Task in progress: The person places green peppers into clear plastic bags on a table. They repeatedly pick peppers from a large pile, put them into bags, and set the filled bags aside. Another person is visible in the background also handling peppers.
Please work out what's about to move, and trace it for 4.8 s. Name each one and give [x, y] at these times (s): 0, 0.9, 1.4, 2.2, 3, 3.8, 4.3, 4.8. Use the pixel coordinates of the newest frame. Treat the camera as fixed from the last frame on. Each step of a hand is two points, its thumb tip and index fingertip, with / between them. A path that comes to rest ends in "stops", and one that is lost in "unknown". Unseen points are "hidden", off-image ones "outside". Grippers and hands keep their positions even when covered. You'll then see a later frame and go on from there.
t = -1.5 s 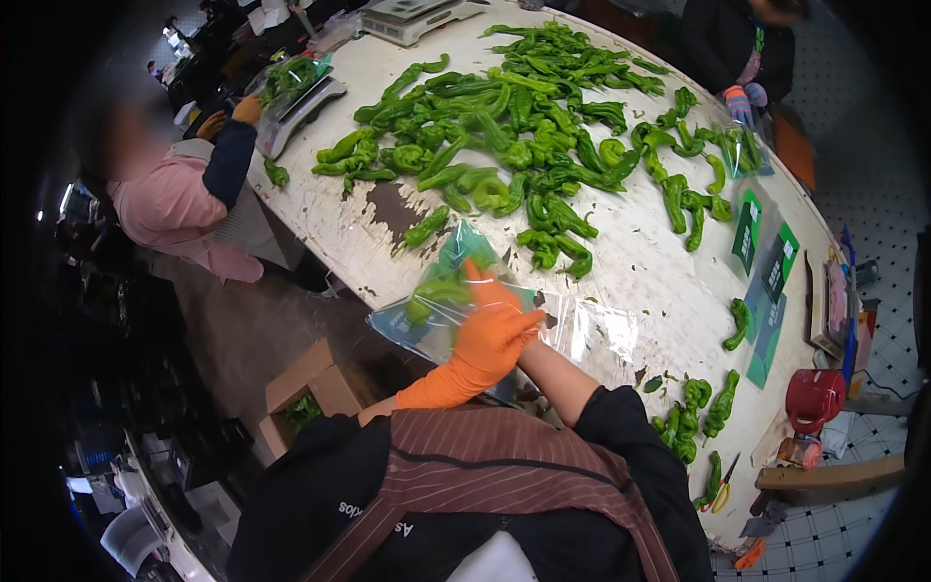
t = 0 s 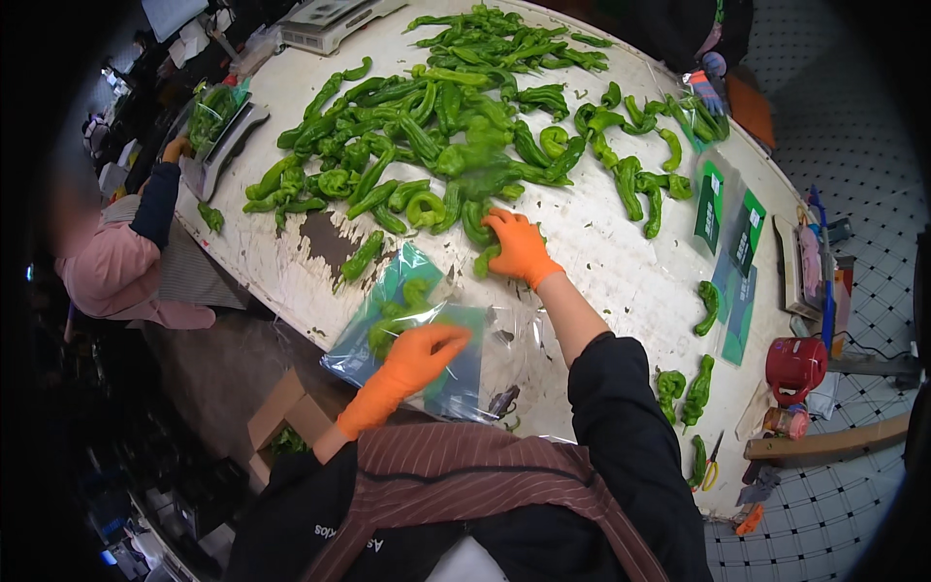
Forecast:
clear plastic bag with green print: [407, 323] [420, 330] [417, 337] [409, 337] [399, 347] [396, 327] [405, 328] [409, 325]
handful of green peppers: [490, 233] [611, 264] [656, 383] [654, 385] [654, 385] [654, 385] [654, 385] hidden
bent green pepper: hidden [509, 278] [509, 278] [501, 253] [490, 338] hidden hidden hidden
curled light green pepper: [425, 211] [425, 211] [425, 211] [425, 211] [425, 211] [425, 211] [426, 207] [487, 243]
left hand: [461, 347]/[463, 337] [458, 350]/[461, 338] [462, 356]/[463, 345] [458, 371]/[460, 358] [451, 356]/[456, 339] [407, 324]/[414, 308] [402, 321]/[406, 313] [399, 320]/[404, 311]
right hand: [494, 260]/[485, 221] [647, 274]/[618, 232] [665, 379]/[679, 357] [506, 276]/[509, 230] [493, 366]/[492, 320] [416, 368]/[404, 337] [421, 226]/[437, 180] [489, 247]/[481, 203]

